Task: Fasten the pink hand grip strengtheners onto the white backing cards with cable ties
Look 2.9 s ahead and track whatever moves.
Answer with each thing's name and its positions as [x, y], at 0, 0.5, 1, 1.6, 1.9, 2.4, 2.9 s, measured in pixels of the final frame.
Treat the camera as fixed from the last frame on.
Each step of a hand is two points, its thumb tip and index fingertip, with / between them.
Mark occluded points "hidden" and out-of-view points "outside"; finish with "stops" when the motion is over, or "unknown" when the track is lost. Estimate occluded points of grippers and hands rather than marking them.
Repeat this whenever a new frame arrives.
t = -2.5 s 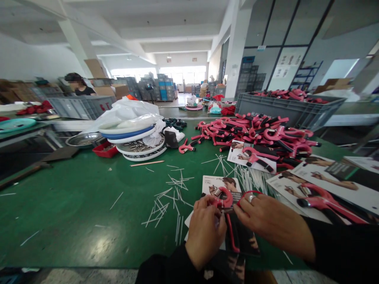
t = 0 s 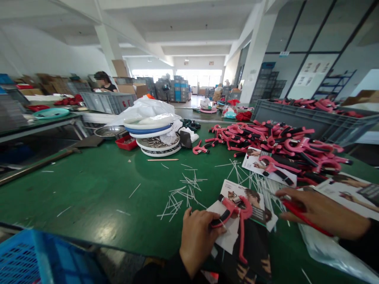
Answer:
red-handled scissors: [296, 211] [287, 206] [282, 203] stops
pink grip strengthener on card: [238, 219] [142, 184] [120, 193] stops
small stack of backing cards: [237, 268] [237, 268] [237, 268] [234, 222] [229, 220] [219, 193] [224, 194]
left hand: [224, 229]/[221, 216] [122, 193]/[117, 190] unknown
right hand: [280, 218]/[274, 203] [278, 206]/[270, 196] [273, 194]/[276, 198] [259, 185]/[264, 186] [250, 245]/[242, 209] [265, 180]/[268, 178] [274, 170]/[276, 165]

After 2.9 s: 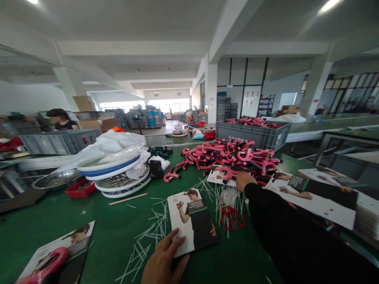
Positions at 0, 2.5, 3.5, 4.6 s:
red-handled scissors: [230, 215] [352, 241] [310, 244] [241, 232]
pink grip strengthener on card: [226, 176] [50, 270] stops
pink grip strengthener on card: [265, 207] [265, 207] [269, 218] [220, 246]
left hand: [183, 255]/[185, 238] [289, 248]/[286, 252] [246, 221]/[241, 220] [196, 263]/[205, 263]
right hand: [232, 181]/[234, 176] [325, 230]/[320, 219] [303, 239]/[290, 225] [246, 240]/[231, 234]

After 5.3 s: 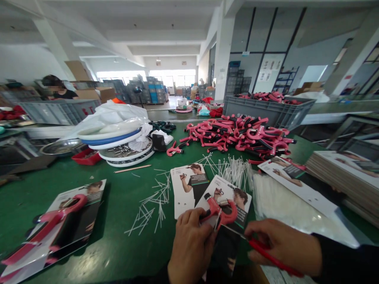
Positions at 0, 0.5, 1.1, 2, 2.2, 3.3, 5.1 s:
red-handled scissors: [264, 250] [254, 239] [252, 238] [237, 243] [231, 241] [269, 208] [267, 196]
pink grip strengthener on card: [224, 219] [222, 220] [223, 222] [220, 222] [219, 221] [62, 203] [62, 203]
left hand: [213, 231]/[215, 237] [215, 237]/[215, 241] [216, 239]/[215, 243] [161, 254]/[165, 253] [204, 251]/[200, 265] [175, 234]/[173, 223] [129, 221]/[134, 208]
right hand: [251, 257]/[250, 247] [234, 236]/[240, 242] [235, 244]/[238, 240] [227, 264]/[229, 244] [222, 263]/[227, 247] [255, 205]/[258, 199] [259, 194]/[253, 185]

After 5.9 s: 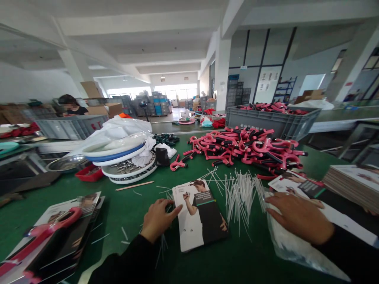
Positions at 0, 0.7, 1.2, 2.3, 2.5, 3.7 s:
red-handled scissors: [275, 201] hidden hidden [300, 219] stops
small stack of backing cards: [200, 213] [209, 219] [212, 220] [212, 219] [212, 219] [218, 206]
printed backing card: [200, 213] [211, 220] [214, 221] [212, 218] [212, 219] [208, 222]
white cable tie: hidden hidden [232, 177] [233, 236] [233, 237] [239, 214]
left hand: [179, 205]/[173, 204] [193, 206]/[188, 207] [190, 200]/[188, 210] [197, 210]/[192, 201] [197, 210]/[193, 201] [212, 225]/[206, 209]
right hand: [269, 209]/[265, 206] [214, 176]/[216, 172] [229, 173]/[231, 170] [230, 225]/[234, 233] [232, 225]/[235, 232] [234, 213]/[235, 213]

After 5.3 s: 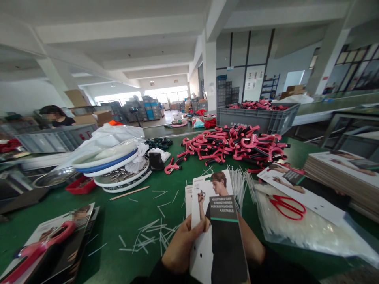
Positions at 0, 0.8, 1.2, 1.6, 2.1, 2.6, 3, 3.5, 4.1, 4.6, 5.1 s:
printed backing card: [218, 229] hidden hidden hidden [213, 230] [212, 224] [211, 222] [185, 208] [197, 217] [197, 221] [195, 220]
white cable tie: [207, 223] [196, 230] [193, 232] [185, 252] [204, 228] [208, 222] [208, 220] [178, 205] [194, 215] [198, 220] [196, 219]
white cable tie: hidden hidden hidden hidden hidden hidden hidden hidden [232, 191] [219, 222] [218, 219]
right hand: [212, 209]/[208, 207] [205, 235]/[203, 236] [205, 243]/[195, 231] [205, 236]/[201, 232] [213, 224]/[205, 225] [219, 219]/[213, 215] [217, 213]/[213, 213] [222, 188]/[221, 187] [230, 183]/[232, 188] [232, 234]/[237, 242] [223, 219]/[227, 219]

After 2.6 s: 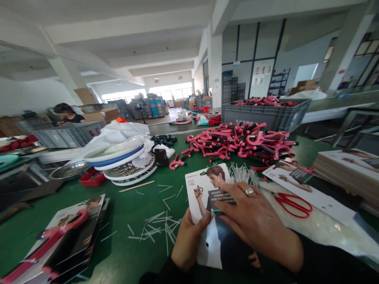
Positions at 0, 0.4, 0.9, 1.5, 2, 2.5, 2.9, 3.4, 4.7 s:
printed backing card: [216, 217] [216, 215] [190, 201] [202, 211] [202, 214] [199, 213] stops
white cable tie: [212, 215] [212, 213] [183, 198] [199, 208] [202, 214] [201, 213] [201, 213] [202, 214] hidden
white cable tie: hidden hidden hidden [236, 187] [223, 216] [222, 213] [221, 206] [236, 206] [236, 220]
left hand: [211, 213]/[207, 198] [210, 211]/[204, 194] [183, 201]/[179, 192] [191, 208]/[187, 195] [192, 209]/[186, 197] [189, 210]/[184, 197] [190, 209]/[184, 197] [190, 210]/[185, 197] [204, 237]/[193, 206]
right hand: [223, 213]/[217, 209] [222, 207]/[218, 206] [226, 184]/[225, 183] [235, 179]/[237, 184] [236, 228]/[241, 236] [227, 213]/[230, 214] [229, 215]/[229, 215] [235, 205]/[237, 213] [222, 226]/[219, 223]

